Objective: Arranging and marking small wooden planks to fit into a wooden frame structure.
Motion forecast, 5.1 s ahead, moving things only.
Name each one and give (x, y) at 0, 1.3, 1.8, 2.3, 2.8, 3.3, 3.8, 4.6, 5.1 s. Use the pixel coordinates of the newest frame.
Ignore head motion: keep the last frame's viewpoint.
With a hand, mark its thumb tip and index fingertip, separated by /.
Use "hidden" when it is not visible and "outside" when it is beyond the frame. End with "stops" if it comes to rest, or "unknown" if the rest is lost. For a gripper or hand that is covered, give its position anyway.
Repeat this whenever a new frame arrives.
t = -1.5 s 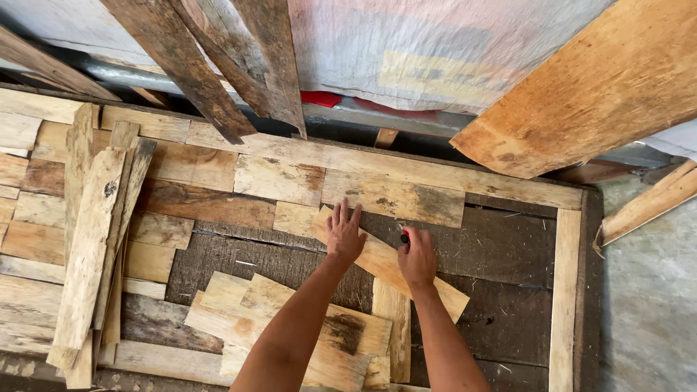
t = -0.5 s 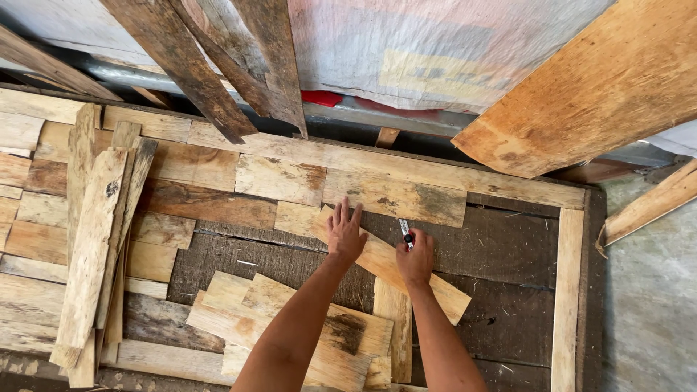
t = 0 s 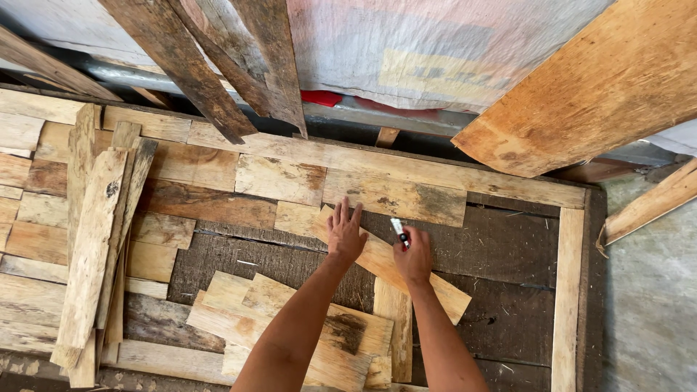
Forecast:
red utility knife: (402, 234) (411, 232) (409, 231) (409, 230) (412, 231) (412, 231) (413, 232) (406, 184) (408, 218)
left hand: (367, 235)/(357, 201) (375, 235)/(387, 220) (385, 226)/(393, 214) (386, 225)/(392, 219) (382, 226)/(387, 221) (382, 238)/(388, 235) (381, 238)/(384, 226) (379, 153)/(380, 148) (338, 184)/(338, 169)
right hand: (399, 243)/(405, 229) (406, 235)/(411, 226) (402, 232)/(409, 228) (405, 232)/(411, 228) (406, 233)/(410, 229) (405, 230)/(410, 229) (407, 233)/(408, 231) (401, 159)/(408, 155) (392, 219)/(402, 215)

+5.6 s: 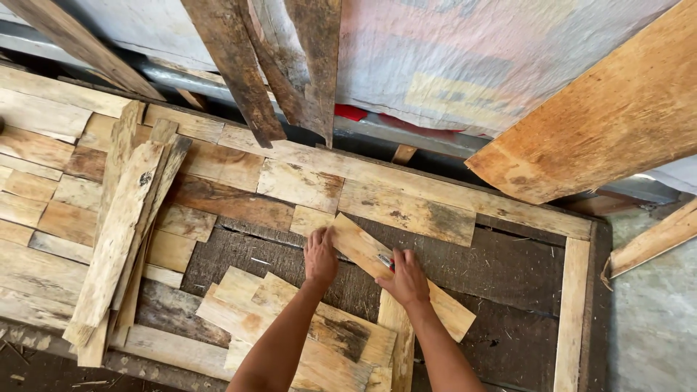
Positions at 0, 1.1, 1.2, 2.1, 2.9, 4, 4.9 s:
red utility knife: (389, 264) (398, 244) (398, 241) (397, 237) (407, 240) (410, 266) (381, 303)
long orange-tan plank: (401, 277) (415, 257) (417, 254) (413, 246) (415, 244) (417, 252) (417, 252)
left hand: (330, 245)/(329, 226) (325, 244)/(332, 232) (325, 246)/(332, 232) (328, 250)/(335, 234) (331, 246)/(334, 232) (329, 276)/(337, 269) (321, 325)/(323, 308)
right hand: (377, 281)/(397, 248) (398, 269)/(404, 235) (400, 267)/(405, 231) (397, 261)/(402, 225) (398, 258)/(412, 226) (404, 268)/(413, 254) (373, 310)/(384, 294)

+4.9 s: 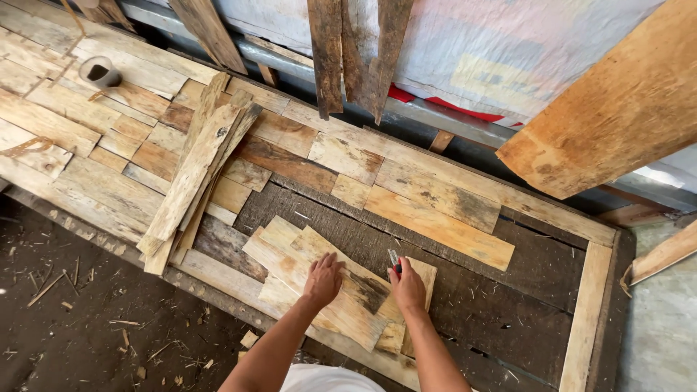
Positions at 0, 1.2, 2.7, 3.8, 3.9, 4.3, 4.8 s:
red utility knife: (396, 265) (376, 260) (374, 257) (376, 227) (381, 224) (370, 214) (377, 203)
left hand: (339, 276)/(343, 262) (306, 250)/(314, 238) (313, 241)/(316, 237) (338, 199)/(355, 193) (338, 198)/(355, 197) stops
right hand: (389, 269)/(400, 259) (369, 265)/(382, 261) (367, 263)/(383, 255) (370, 232)/(380, 221) (375, 231)/(385, 218) (372, 220)/(369, 209) (380, 209)/(374, 200)

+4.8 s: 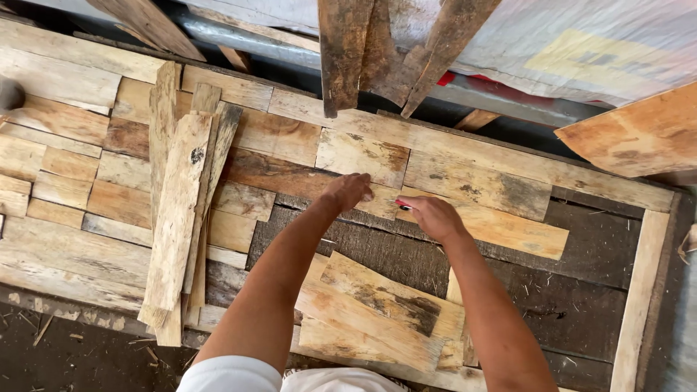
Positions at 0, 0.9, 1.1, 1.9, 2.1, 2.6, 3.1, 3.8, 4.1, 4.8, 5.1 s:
red utility knife: (404, 205) (370, 209) (371, 210) (370, 208) (372, 210) (376, 210) (376, 210) (384, 211) (390, 213) (400, 215) (401, 217)
right hand: (410, 213)/(399, 202) (386, 216)/(368, 203) (388, 218)/(368, 203) (391, 217)/(369, 204) (395, 216)/(372, 203) (396, 218)/(377, 205) (396, 219)/(376, 205) (408, 218)/(382, 204) (415, 220)/(389, 204) (426, 224)/(402, 209) (425, 227)/(402, 209)

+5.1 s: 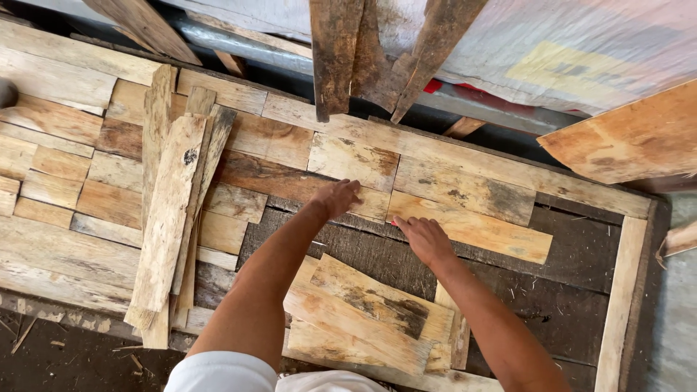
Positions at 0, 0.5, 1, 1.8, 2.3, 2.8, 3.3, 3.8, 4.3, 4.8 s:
red utility knife: (395, 222) (389, 225) (415, 210) (438, 160) (434, 220) (442, 228) (441, 229) (441, 232) (444, 257) (413, 276)
left hand: (348, 210)/(365, 203) (349, 216)/(365, 201) (359, 196)/(359, 200) (361, 199)/(361, 192) (380, 213)/(374, 201) (385, 227)/(393, 205) (383, 228)/(393, 205) (371, 213)/(382, 194) (352, 277)/(354, 262) (339, 293)/(338, 268)
right hand: (419, 232)/(396, 214) (379, 236)/(391, 229) (403, 217)/(405, 212) (433, 150)/(434, 151) (429, 224)/(442, 210) (436, 237)/(454, 222) (438, 238)/(454, 221) (439, 238)/(450, 223) (434, 262)/(446, 255) (408, 281)/(412, 275)

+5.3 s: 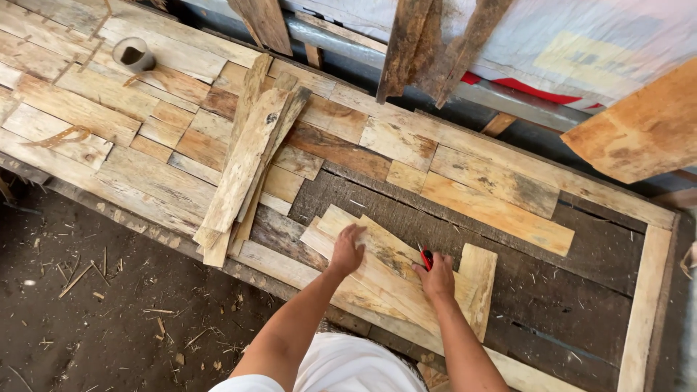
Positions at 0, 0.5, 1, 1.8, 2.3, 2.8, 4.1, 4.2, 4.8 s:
red utility knife: (426, 258) (424, 263) (454, 272) (445, 271) (415, 252) (401, 243) (384, 210) (383, 210) (394, 206)
plank with dark stain: (392, 258) (384, 256) (395, 258) (383, 291) (376, 287) (365, 282) stops
long pale yellow plank: (334, 222) (334, 222) (334, 222) (334, 222) (396, 255) (385, 238) (380, 218) (379, 218) (386, 184)
left hand: (364, 248)/(365, 228) (355, 235)/(354, 230) (347, 235)/(347, 227) (338, 245)/(342, 241) (338, 244)/(335, 244) (333, 215)/(334, 224) (322, 208)/(327, 212) (321, 207)/(327, 211) (355, 214)/(360, 221)
right hand: (413, 265)/(430, 257) (403, 279)/(428, 255) (441, 272)/(462, 258) (436, 272)/(443, 272) (403, 278)/(420, 249) (388, 262)/(409, 230) (377, 232)/(394, 202) (376, 232)/(394, 200) (370, 215)/(391, 198)

